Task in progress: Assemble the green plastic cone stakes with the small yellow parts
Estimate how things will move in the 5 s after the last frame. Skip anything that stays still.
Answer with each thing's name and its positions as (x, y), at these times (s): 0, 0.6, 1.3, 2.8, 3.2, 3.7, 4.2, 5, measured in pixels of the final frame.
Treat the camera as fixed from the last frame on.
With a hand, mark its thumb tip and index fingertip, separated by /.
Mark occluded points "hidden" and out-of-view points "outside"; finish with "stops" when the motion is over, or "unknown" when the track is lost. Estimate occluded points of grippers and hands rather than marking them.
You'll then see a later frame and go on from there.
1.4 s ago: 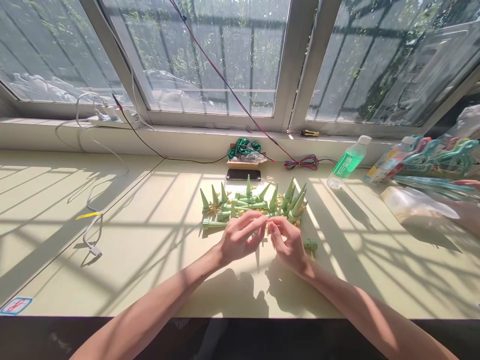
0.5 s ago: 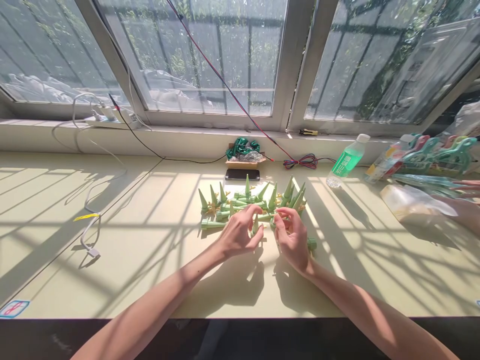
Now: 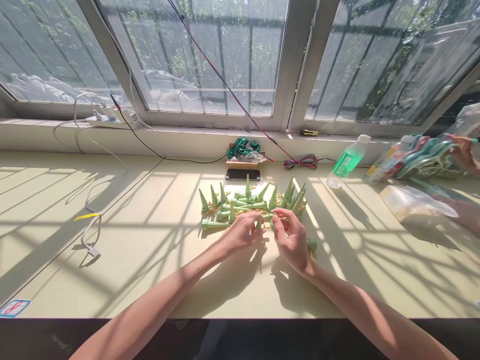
green plastic cone stake: (258, 223) (262, 225) (253, 210) (250, 207) (251, 206) (248, 203) (253, 205) (254, 207)
small yellow plastic part: (273, 213) (270, 214) (271, 215) (272, 214) (271, 214) (269, 216) (269, 217) (265, 219)
left hand: (264, 229)/(263, 227) (268, 230)/(269, 230) (264, 213)/(262, 216) (266, 212)/(260, 216) (265, 210)/(260, 215) (261, 205)/(255, 214) (264, 209)/(257, 218) (266, 211)/(259, 217)
right hand: (274, 218)/(273, 214) (274, 218)/(270, 214) (275, 218)/(271, 217) (275, 218)/(272, 216) (274, 218)/(272, 215) (271, 220)/(271, 219) (270, 220)/(270, 218) (266, 224)/(265, 220)

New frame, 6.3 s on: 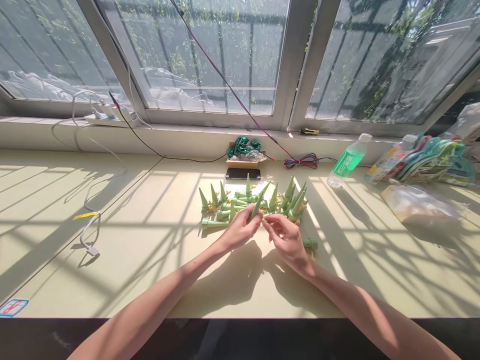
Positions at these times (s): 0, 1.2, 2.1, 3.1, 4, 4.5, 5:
right hand: (265, 225)/(263, 222) (267, 221)/(266, 233) (266, 221)/(264, 229) (266, 222)/(265, 222) (264, 225)/(263, 225) (265, 224)/(264, 231) (264, 225)/(264, 224)

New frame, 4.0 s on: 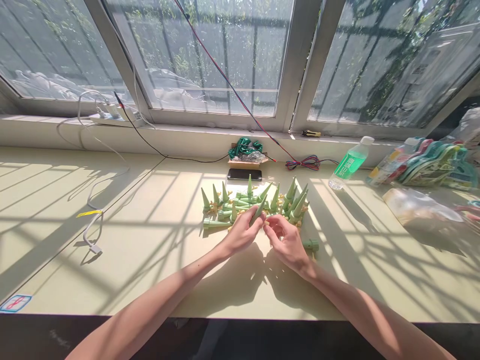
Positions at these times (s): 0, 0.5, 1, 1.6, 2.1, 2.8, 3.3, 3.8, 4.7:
right hand: (265, 226)/(264, 226) (266, 225)/(265, 233) (265, 226)/(265, 225) (266, 226)/(266, 234) (263, 228)/(264, 228) (265, 227)/(267, 239) (264, 227)/(264, 229) (265, 227)/(264, 235) (266, 227)/(266, 228)

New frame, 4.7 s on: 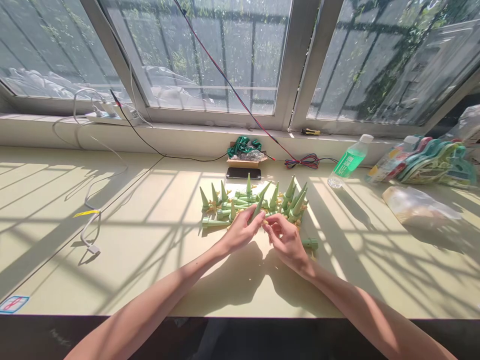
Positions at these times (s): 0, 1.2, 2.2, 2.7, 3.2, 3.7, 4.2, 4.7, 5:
green plastic cone stake: (257, 209) (257, 208) (259, 210) (257, 209) (258, 211) (259, 210) (260, 212) (262, 216) (263, 219)
left hand: (266, 213)/(258, 222) (268, 215)/(265, 220) (267, 218)/(265, 222) (269, 216)/(264, 221) (268, 217)/(265, 222) (269, 217)/(264, 222) (272, 218)/(267, 224) (268, 224)/(267, 227) (267, 226)/(266, 229)
right hand: (265, 226)/(265, 227) (266, 222)/(266, 222) (267, 222)/(264, 229) (265, 223)/(264, 223) (268, 223)/(265, 229) (267, 221)/(264, 229) (269, 222)/(272, 235) (271, 221)/(275, 238) (272, 220)/(275, 239)

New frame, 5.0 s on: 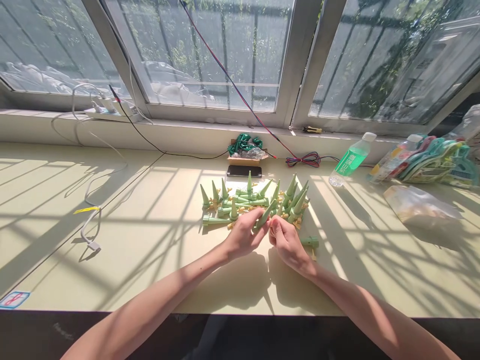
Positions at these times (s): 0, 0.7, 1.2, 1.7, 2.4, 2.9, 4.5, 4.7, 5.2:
left hand: (268, 224)/(267, 227) (275, 223)/(272, 221) (272, 222)/(274, 223) (272, 226)/(275, 231) (270, 224)/(272, 218) (268, 221)/(265, 224) (281, 227)/(276, 224) (280, 229)/(276, 223) (269, 218)/(268, 218)
right hand: (273, 219)/(275, 237) (275, 216)/(281, 233) (276, 216)/(278, 231) (276, 219)/(279, 233) (283, 215)/(279, 231) (266, 238)/(272, 254) (259, 250)/(273, 263) (259, 250)/(274, 263) (258, 246)/(274, 258)

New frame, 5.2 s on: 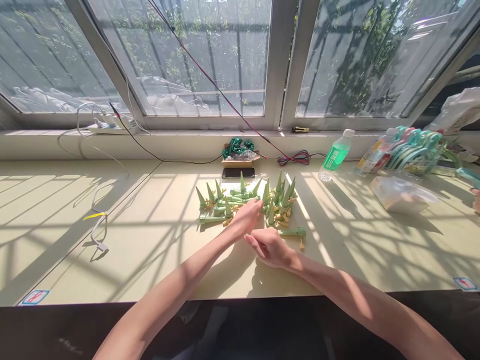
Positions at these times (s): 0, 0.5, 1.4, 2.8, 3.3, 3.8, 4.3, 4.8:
small yellow plastic part: hidden (258, 199) (254, 215) (257, 226) (257, 225) (258, 228) (256, 226) hidden
left hand: (262, 215)/(261, 214) (257, 207)/(259, 211) (252, 215)/(251, 215) (256, 224)/(253, 230) (251, 231)/(252, 234) (252, 234)/(249, 237) (252, 226)/(248, 231) (250, 227)/(245, 231)
right hand: (249, 238)/(264, 248) (249, 237)/(262, 248) (257, 222)/(255, 225) (261, 230)/(257, 231) (261, 228)/(261, 235) (260, 228)/(261, 234) (259, 228)/(260, 235) (255, 234)/(257, 240)

